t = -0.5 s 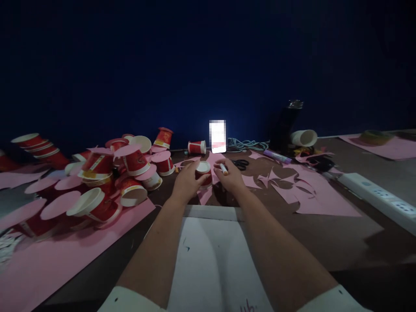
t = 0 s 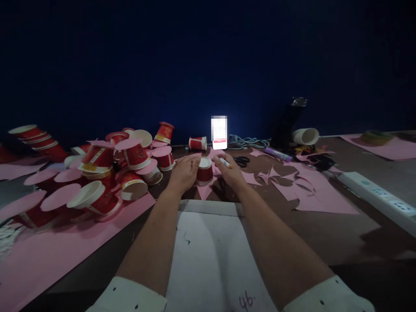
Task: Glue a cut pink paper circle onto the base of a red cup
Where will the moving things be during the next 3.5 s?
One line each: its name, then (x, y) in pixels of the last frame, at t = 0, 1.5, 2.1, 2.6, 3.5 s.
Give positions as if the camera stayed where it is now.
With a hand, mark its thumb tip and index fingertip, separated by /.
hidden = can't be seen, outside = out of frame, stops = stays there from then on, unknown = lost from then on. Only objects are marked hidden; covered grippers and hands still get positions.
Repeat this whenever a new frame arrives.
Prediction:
white pen: (224, 162) (223, 171) (226, 166) (227, 162) (224, 157)
left hand: (200, 158)/(204, 156) (208, 164)/(204, 159) (210, 166)/(204, 159) stops
right hand: (215, 157)/(216, 158) (214, 179)/(218, 179) (219, 173)/(222, 175) (219, 166)/(221, 170) (214, 164)/(216, 165)

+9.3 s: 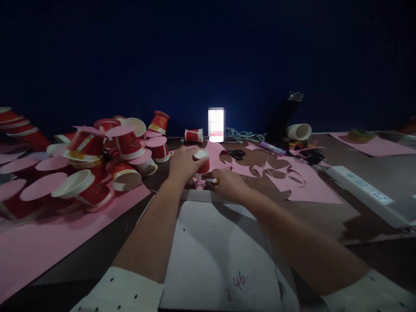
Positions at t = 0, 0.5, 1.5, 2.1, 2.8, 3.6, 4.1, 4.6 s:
red paper cup: (203, 162) (202, 162) (176, 153) (174, 153) stops
white pen: (209, 180) (228, 166) (225, 168) (218, 170) (214, 173) stops
left hand: (207, 157)/(201, 149) (207, 157)/(200, 150) (180, 150)/(168, 143) (178, 149)/(167, 142) (196, 182)/(192, 180) stops
right hand: (208, 183)/(204, 178) (221, 166)/(217, 166) (220, 167)/(215, 166) (213, 170)/(210, 168) (208, 174)/(206, 174) stops

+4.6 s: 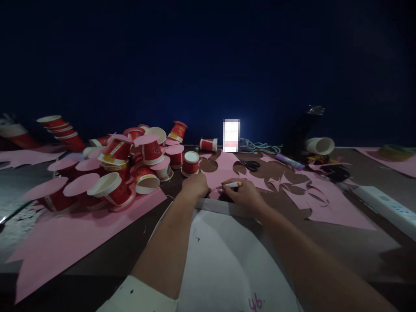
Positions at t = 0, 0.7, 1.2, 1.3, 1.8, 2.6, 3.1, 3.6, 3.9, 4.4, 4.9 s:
white pen: (231, 185) (244, 175) (247, 175) (249, 173) (270, 166) (391, 183) (352, 194) (320, 204) (249, 163) (232, 169) (230, 171)
white cardboard box lid: (233, 261) (233, 261) (233, 261) (233, 261) (233, 261) (259, 254) stops
left hand: (210, 192)/(206, 188) (174, 147)/(173, 144) (163, 156)/(165, 148) (153, 153)/(155, 144) (162, 152)/(161, 142) (239, 229)/(241, 232) unknown
right hand: (225, 187)/(222, 185) (239, 174)/(234, 167) (243, 174)/(238, 166) (247, 173)/(241, 164) (265, 164)/(264, 154) (372, 175)/(366, 166) unknown

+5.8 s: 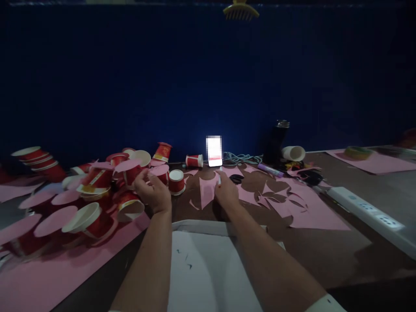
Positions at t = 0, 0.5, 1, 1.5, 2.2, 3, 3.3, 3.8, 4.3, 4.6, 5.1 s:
red paper cup: (176, 182) (165, 173) (205, 182) stops
white pen: (219, 181) (219, 178) (225, 176) (222, 173) (220, 165) (203, 175) (196, 183) (198, 180) (199, 180) (205, 173) (202, 174)
pink paper piece with curved cutouts: (210, 186) (208, 187) (214, 186) (223, 173) stops
left hand: (153, 174)/(148, 169) (174, 172)/(156, 168) (203, 182)/(195, 171) (182, 180)/(180, 180) (177, 188)/(176, 187) (180, 165)/(180, 165) (179, 165)/(180, 165) (184, 168)/(181, 164) (188, 172)/(190, 167) (194, 173)/(197, 171) (194, 174)/(196, 176)
right hand: (218, 184)/(215, 172) (217, 180)/(217, 167) (222, 178)/(223, 166) (221, 171)/(220, 162) (217, 164)/(216, 157) (199, 175)/(195, 164) (191, 183)/(186, 174) (195, 181)/(189, 171) (195, 181)/(190, 173) (200, 174)/(197, 170) (198, 175)/(195, 173)

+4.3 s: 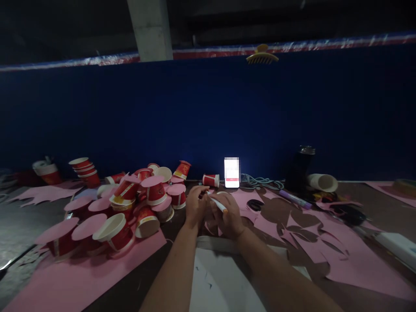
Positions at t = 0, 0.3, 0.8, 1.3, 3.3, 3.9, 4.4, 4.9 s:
white pen: (218, 204) (223, 196) (221, 197) (215, 190) hidden hidden hidden hidden
pink paper piece with curved cutouts: (242, 200) (242, 200) (242, 200) (242, 200) (242, 200) (242, 206) (239, 179) (243, 185)
black scissors: (254, 205) (254, 205) (254, 205) (254, 205) (257, 198) (257, 195) (253, 197) (254, 201)
left hand: (207, 194)/(209, 188) (213, 195)/(215, 193) (212, 197)/(214, 198) (208, 197)/(209, 195) (224, 212)/(221, 212) (225, 222)/(225, 219) (220, 193)/(217, 193) (230, 198)/(228, 195)
right hand: (214, 204)/(209, 196) (219, 197)/(216, 193) (217, 198)/(214, 195) (218, 192)/(219, 178) (258, 191)/(256, 190) (251, 193)/(252, 188) (248, 189)/(249, 190) (251, 188)/(254, 188)

